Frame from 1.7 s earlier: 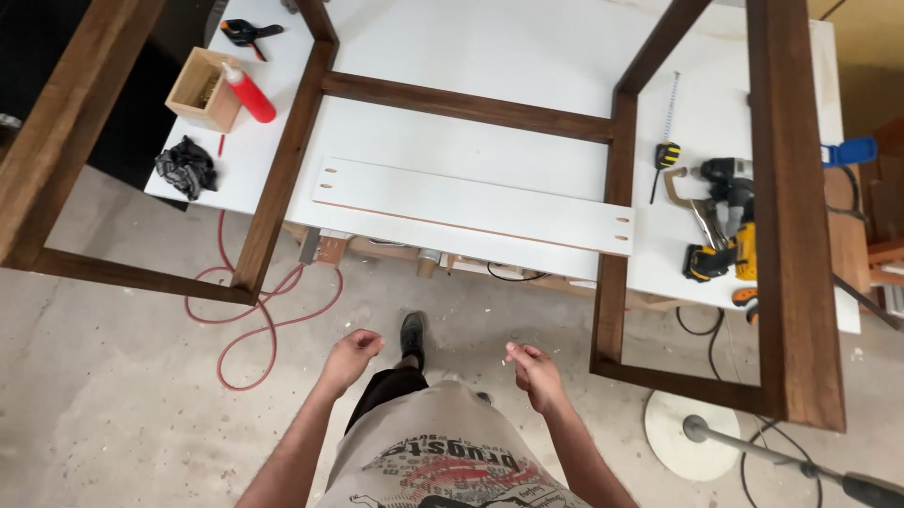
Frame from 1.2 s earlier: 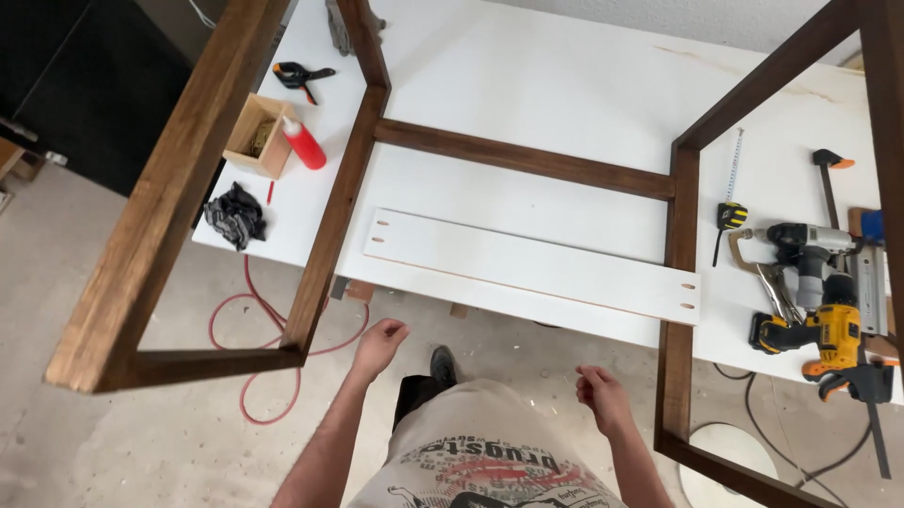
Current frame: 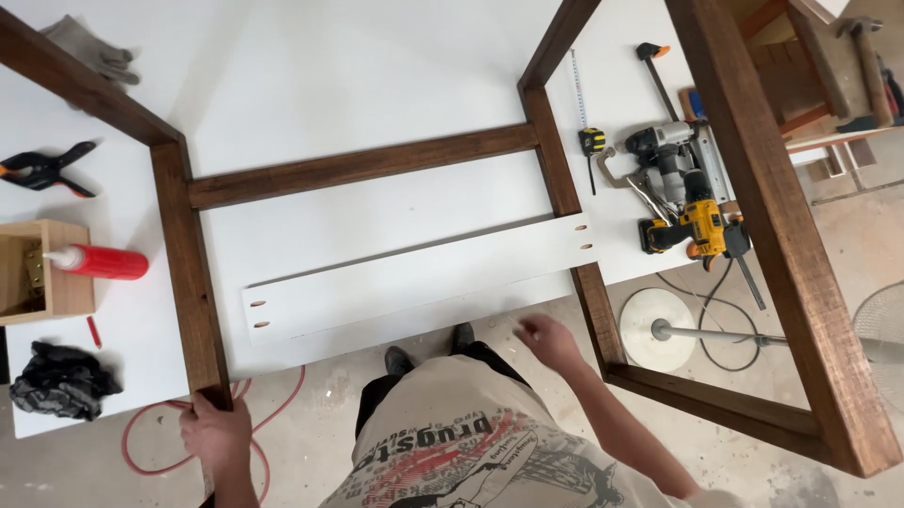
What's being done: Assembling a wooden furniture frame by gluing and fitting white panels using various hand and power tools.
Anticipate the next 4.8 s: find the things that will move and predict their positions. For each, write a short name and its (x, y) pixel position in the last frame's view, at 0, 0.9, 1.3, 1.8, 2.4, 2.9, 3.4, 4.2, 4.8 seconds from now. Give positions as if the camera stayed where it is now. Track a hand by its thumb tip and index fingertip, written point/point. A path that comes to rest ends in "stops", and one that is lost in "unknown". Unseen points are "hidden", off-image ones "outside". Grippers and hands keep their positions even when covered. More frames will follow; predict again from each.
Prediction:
long white panel with pocket holes: (424, 278) (416, 282) (377, 298) (373, 294) (368, 298) (366, 297) (411, 284) (397, 274) (404, 276)
left hand: (235, 400)/(192, 391) (310, 402)/(291, 402) (311, 356)/(316, 352) (309, 341)/(316, 338) (265, 369)/(236, 360) (196, 344)/(171, 359) (219, 300)/(200, 307) (234, 314)/(201, 304) (229, 385)/(197, 370)
right hand: (514, 334)/(520, 322) (413, 262)/(444, 249) (380, 274)/(412, 261) (374, 272)/(404, 263) (444, 256)/(447, 240) (472, 307)/(449, 248) (509, 312)/(492, 258) (479, 332)/(484, 282) (578, 294)/(596, 271)

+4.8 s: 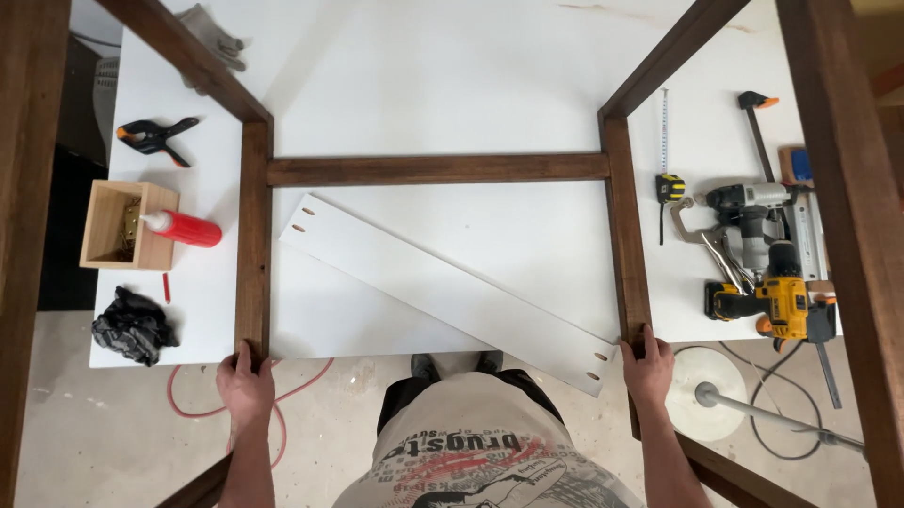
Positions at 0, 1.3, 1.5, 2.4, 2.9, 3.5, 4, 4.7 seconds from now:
long white panel with pocket holes: (446, 292) (446, 292) (446, 294) (472, 322) (472, 328) (403, 357) (406, 387) (453, 331)
dark wooden furniture frame: (439, 169) (436, 96) stops
left hand: (267, 361)/(242, 343) (348, 339)/(351, 349) (381, 364)/(387, 372) (395, 310)/(405, 311) (501, 390)/(477, 363) outside/(395, 431) outside/(351, 457) (301, 504)/(357, 402)
right hand: (623, 345)/(646, 325) (600, 356)/(602, 357) (600, 360)/(594, 372) (637, 428)/(644, 422) (645, 434)/(632, 425) (593, 439)/(593, 413) (597, 468)/(605, 449) (730, 399)/(730, 392)

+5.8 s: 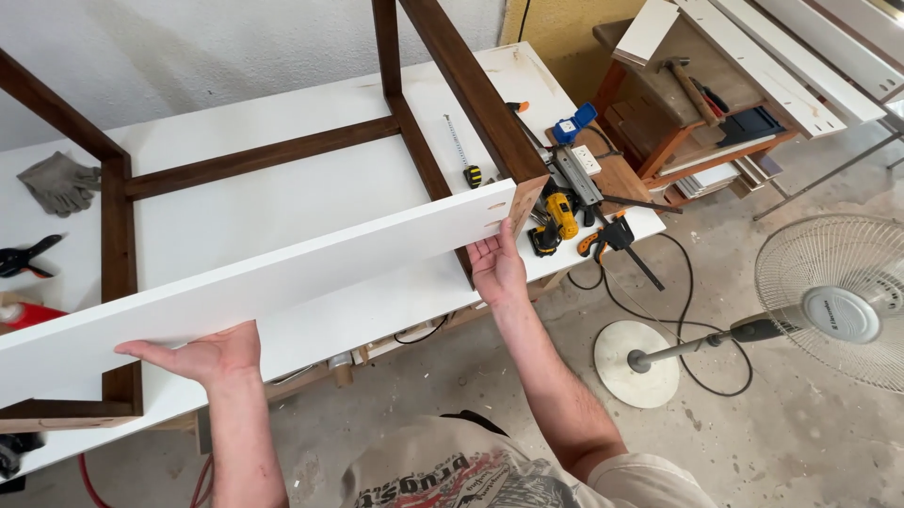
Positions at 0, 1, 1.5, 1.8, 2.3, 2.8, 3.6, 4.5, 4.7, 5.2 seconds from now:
long white panel with pocket holes: (261, 286) (260, 281) (268, 276) (269, 277) (273, 275) (274, 273) (282, 271) stops
left hand: (113, 349)/(168, 272) (110, 338)/(159, 263) (115, 336)/(164, 260) (114, 336)/(162, 261) (117, 332)/(164, 263) (112, 335)/(155, 260) (121, 334)/(160, 257) (120, 330)/(159, 255) (120, 331)/(151, 260) (122, 334)/(161, 255)
right hand: (507, 219)/(492, 215) (508, 216)/(488, 212) (505, 221)/(483, 215) (506, 221)/(477, 223) (510, 207)/(505, 183) (513, 200)/(502, 185) (512, 200)/(505, 190) stops

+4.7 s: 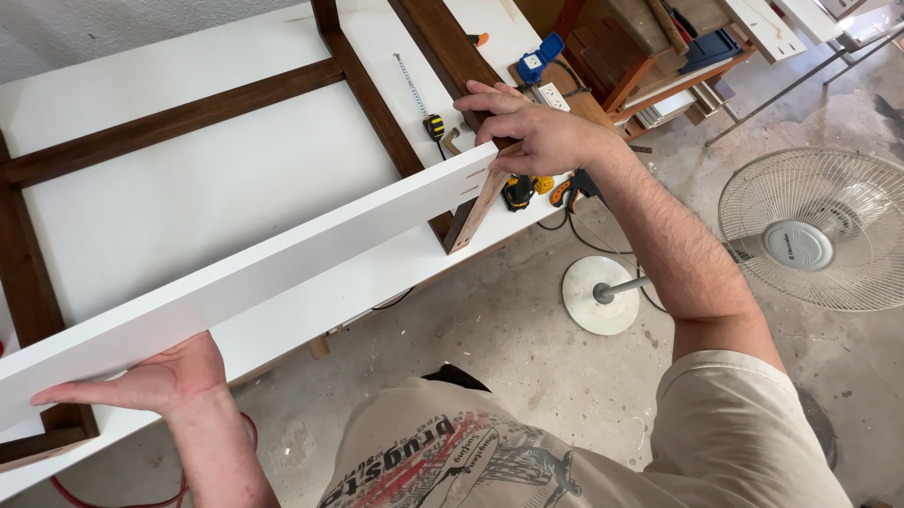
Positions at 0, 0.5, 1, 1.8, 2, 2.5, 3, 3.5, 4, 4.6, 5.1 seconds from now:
left hand: (37, 401)/(60, 290) (40, 405)/(71, 282) (37, 407)/(70, 282) (38, 408)/(70, 284) (38, 409)/(68, 284) (37, 406)/(66, 283) (37, 406)/(70, 285) (38, 408)/(68, 284) (39, 407)/(70, 285) (36, 406)/(69, 287) (36, 388)/(95, 297)
right hand: (496, 166)/(485, 156) (495, 168)/(485, 157) (491, 172)/(484, 156) (491, 170)/(481, 156) (491, 169)/(482, 157) (493, 170)/(483, 158) (508, 152)/(474, 153) (503, 144)/(473, 151) (501, 144)/(473, 151) (506, 168)/(477, 150) (507, 166)/(493, 143)

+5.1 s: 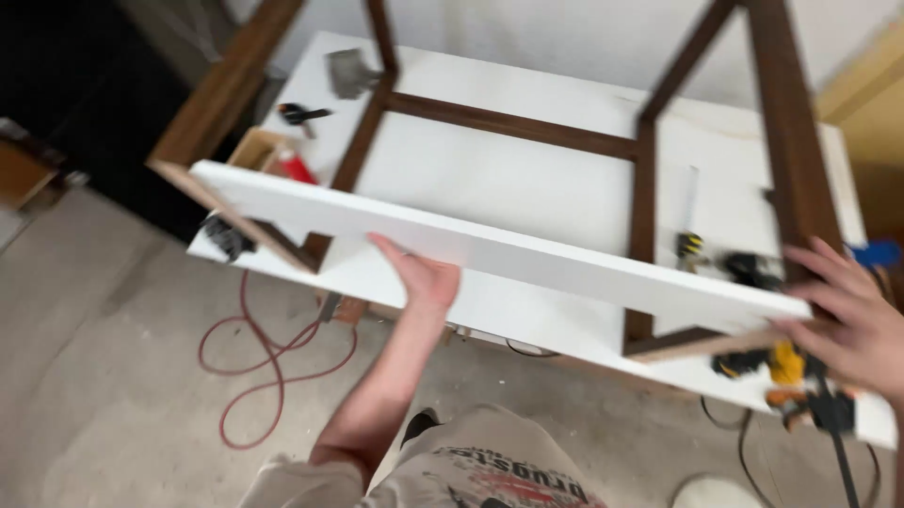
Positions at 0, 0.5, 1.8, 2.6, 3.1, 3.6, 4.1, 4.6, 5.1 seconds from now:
long white panel with pocket holes: (494, 246) (509, 253) (522, 252) (389, 315) (479, 193) (894, 313) outside outside outside
left hand: (364, 226)/(414, 198) (365, 232)/(423, 201) (387, 232)/(427, 181) (278, 299)/(330, 242) (517, 296)/(513, 282) (881, 472)/(890, 399) (568, 389)/(572, 389) (524, 373)/(517, 378) unknown
right hand: (781, 329)/(783, 300) (751, 275)/(749, 254) (776, 322)/(780, 305) (629, 399)/(638, 383) (606, 416)/(611, 418) (740, 500)/(721, 473) outside outside outside

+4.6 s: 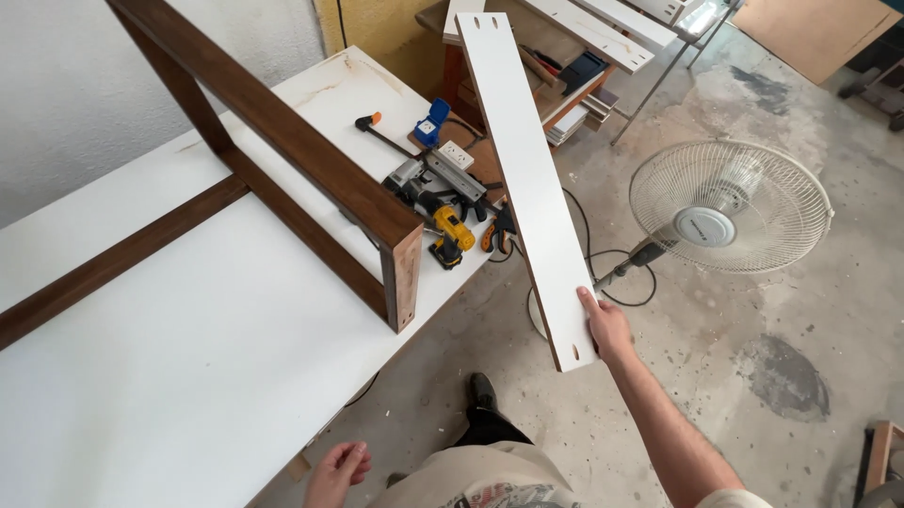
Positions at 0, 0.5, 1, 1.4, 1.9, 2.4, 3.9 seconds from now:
long white panel with pocket holes: (527, 190) (518, 39) (476, 21) (477, 15) (484, 20) hidden hidden
right hand: (583, 289)/(583, 314) (534, 105)/(537, 128) (485, 75)/(491, 96) (483, 71)/(492, 85) (461, 74)/(455, 69) (422, 171)/(413, 183) (260, 73)/(285, 44)

